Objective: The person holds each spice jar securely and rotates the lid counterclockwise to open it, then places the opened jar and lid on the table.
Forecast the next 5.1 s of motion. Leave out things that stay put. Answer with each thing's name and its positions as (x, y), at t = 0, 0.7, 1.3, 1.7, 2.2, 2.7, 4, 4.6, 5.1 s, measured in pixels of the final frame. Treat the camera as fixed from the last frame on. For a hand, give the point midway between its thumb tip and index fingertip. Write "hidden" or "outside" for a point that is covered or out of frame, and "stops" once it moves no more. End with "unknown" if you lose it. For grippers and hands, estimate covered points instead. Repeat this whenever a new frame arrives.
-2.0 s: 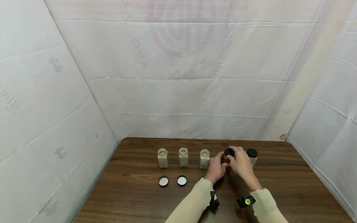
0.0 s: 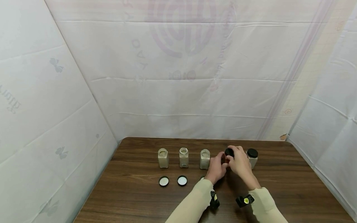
black jar lid with white liner: (230, 152) (229, 152) (230, 153) (230, 153) (230, 152) (230, 152) (234, 151) (237, 155) (239, 157)
right hand: (224, 151) (224, 152) (225, 151) (225, 152) (225, 152) (225, 151) (228, 151) (232, 155) (232, 157)

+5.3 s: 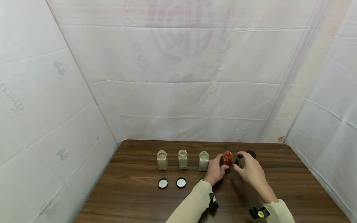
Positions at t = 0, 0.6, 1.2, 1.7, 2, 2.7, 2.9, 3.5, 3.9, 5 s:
black jar lid with white liner: (238, 160) (238, 163) (237, 167) (237, 169) (235, 172) (230, 178) (229, 179) (228, 182) stops
right hand: (232, 160) (234, 163) (233, 167) (232, 171) (231, 174) (226, 179) (225, 181) stops

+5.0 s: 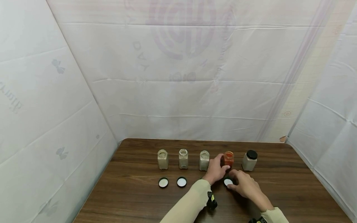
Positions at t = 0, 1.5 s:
left hand: (224, 161) (231, 151)
right hand: (224, 182) (242, 170)

